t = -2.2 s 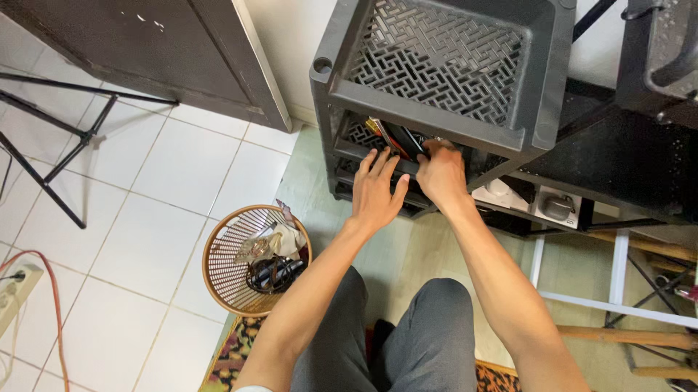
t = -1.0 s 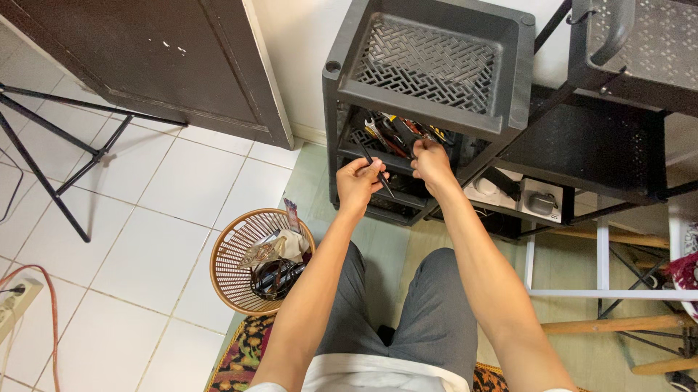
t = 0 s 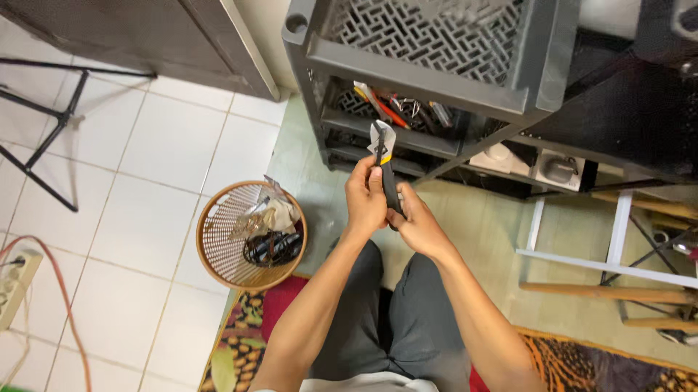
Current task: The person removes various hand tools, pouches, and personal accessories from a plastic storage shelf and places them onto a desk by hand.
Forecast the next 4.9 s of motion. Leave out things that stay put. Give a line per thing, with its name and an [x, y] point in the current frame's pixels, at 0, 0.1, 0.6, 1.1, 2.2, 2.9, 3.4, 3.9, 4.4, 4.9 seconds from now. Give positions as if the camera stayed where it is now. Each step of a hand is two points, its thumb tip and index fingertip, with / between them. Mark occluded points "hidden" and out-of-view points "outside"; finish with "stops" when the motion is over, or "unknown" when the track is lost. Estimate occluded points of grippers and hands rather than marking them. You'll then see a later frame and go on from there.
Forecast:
adjustable wrench with black and yellow handle: [388, 172] [385, 179] [484, 299] hidden outside outside outside outside outside outside
thin black pen-like tool: [378, 155] [376, 166] [426, 282] outside outside outside outside outside hidden hidden
left hand: [377, 167]/[379, 155] [372, 183]/[377, 176] [410, 298]/[420, 290] outside outside outside outside outside outside outside
right hand: [384, 211]/[384, 198] [383, 221]/[379, 204] [475, 372]/[463, 332] outside outside outside outside outside outside outside

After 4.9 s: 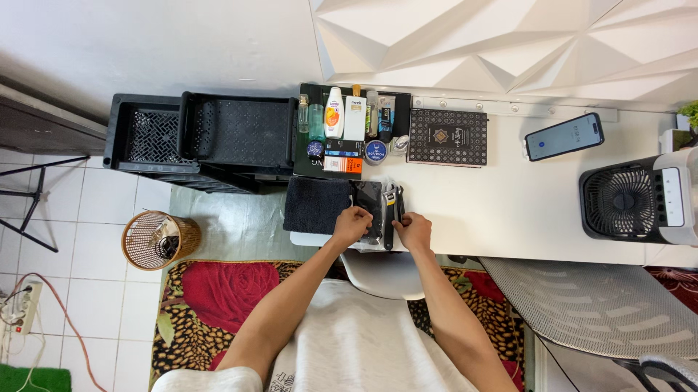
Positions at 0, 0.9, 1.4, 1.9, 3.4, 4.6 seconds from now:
left hand: [370, 216]/[368, 218] [370, 215]/[367, 218] [362, 219]/[356, 217] [287, 255]/[288, 251] [180, 208]/[177, 202] [180, 200]/[185, 199]
right hand: [395, 223]/[403, 218] [385, 219]/[390, 214] [377, 214]/[386, 201] [321, 236]/[325, 222] [189, 207]/[188, 195] [192, 187]/[193, 185]

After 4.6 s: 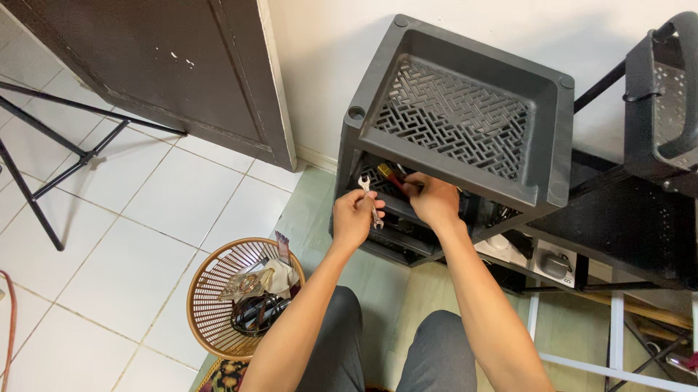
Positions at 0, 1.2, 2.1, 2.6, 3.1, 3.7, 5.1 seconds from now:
small silver open-ended spanner: [371, 203] [406, 300] hidden outside outside outside hidden
paintbrush with red handle: [394, 179] [414, 282] hidden outside outside outside outside
left hand: [372, 195]/[378, 196] [404, 300]/[409, 294] unknown
right hand: [407, 182]/[408, 179] [430, 313]/[420, 312] unknown

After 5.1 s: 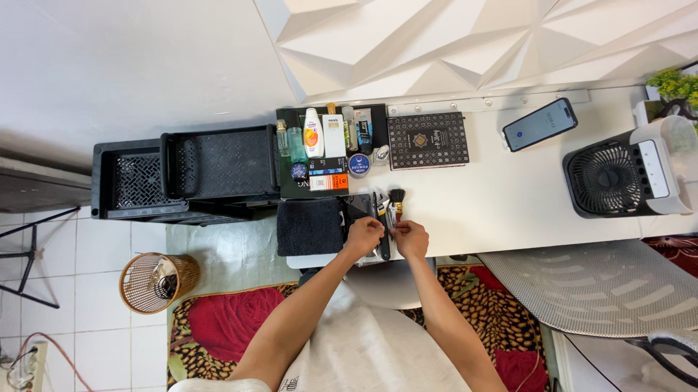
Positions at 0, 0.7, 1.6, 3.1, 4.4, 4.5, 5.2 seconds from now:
paintbrush with red handle: [398, 211] [385, 226] stops
slim dark brown tool: hidden hidden hidden hidden hidden [175, 221] [157, 243]
left hand: [383, 228]/[381, 229] [370, 237]/[368, 237] [215, 285]/[219, 284] [144, 275]/[143, 270] [181, 233]/[184, 227] [178, 232]/[180, 226] [157, 236]/[160, 243]
right hand: [393, 230]/[398, 226] [383, 229]/[388, 224] [243, 273]/[243, 260] [161, 275]/[163, 265] [193, 221]/[190, 216] [187, 225]/[184, 221] [182, 207]/[184, 203]

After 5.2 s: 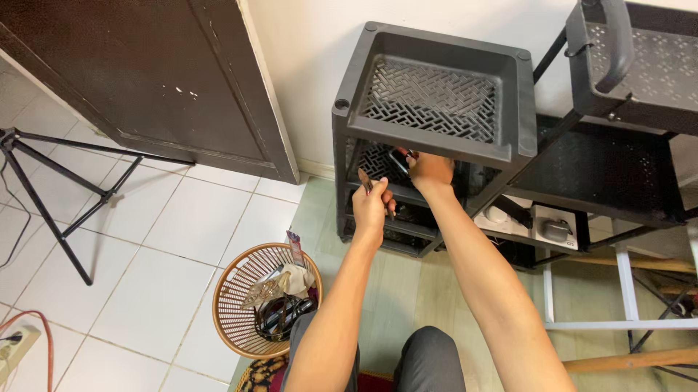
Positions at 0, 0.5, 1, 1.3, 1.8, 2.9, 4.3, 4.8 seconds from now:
slim dark brown tool: [374, 193] [375, 190] [395, 204] [444, 239] outside outside outside outside
screwdriver with orange handle: [406, 157] [403, 159] [416, 202] [470, 251] outside outside outside outside
left hand: [384, 179]/[380, 195] [367, 171]/[376, 187] [405, 190]/[402, 202] [450, 225]/[452, 242] outside outside outside outside
right hand: [408, 160]/[414, 156] [420, 160]/[423, 164] [425, 217]/[424, 224] [483, 284]/[479, 291] outside unknown

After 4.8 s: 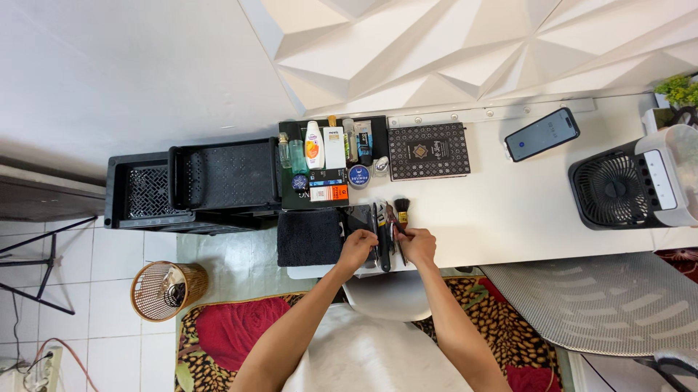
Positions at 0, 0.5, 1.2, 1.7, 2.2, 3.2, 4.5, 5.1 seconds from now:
left hand: [375, 238]/[374, 237] [366, 240]/[369, 242] [321, 260]/[324, 261] [201, 321]/[207, 318] [166, 320]/[172, 316] [169, 270]/[168, 263] [181, 232]/[198, 230] [189, 232]/[195, 230]
right hand: [399, 234]/[401, 233] [396, 238]/[403, 235] [341, 254]/[344, 247] [226, 308]/[232, 294] [178, 303]/[185, 291] [189, 267]/[194, 257] [188, 227]/[190, 225] [202, 224]/[204, 220]

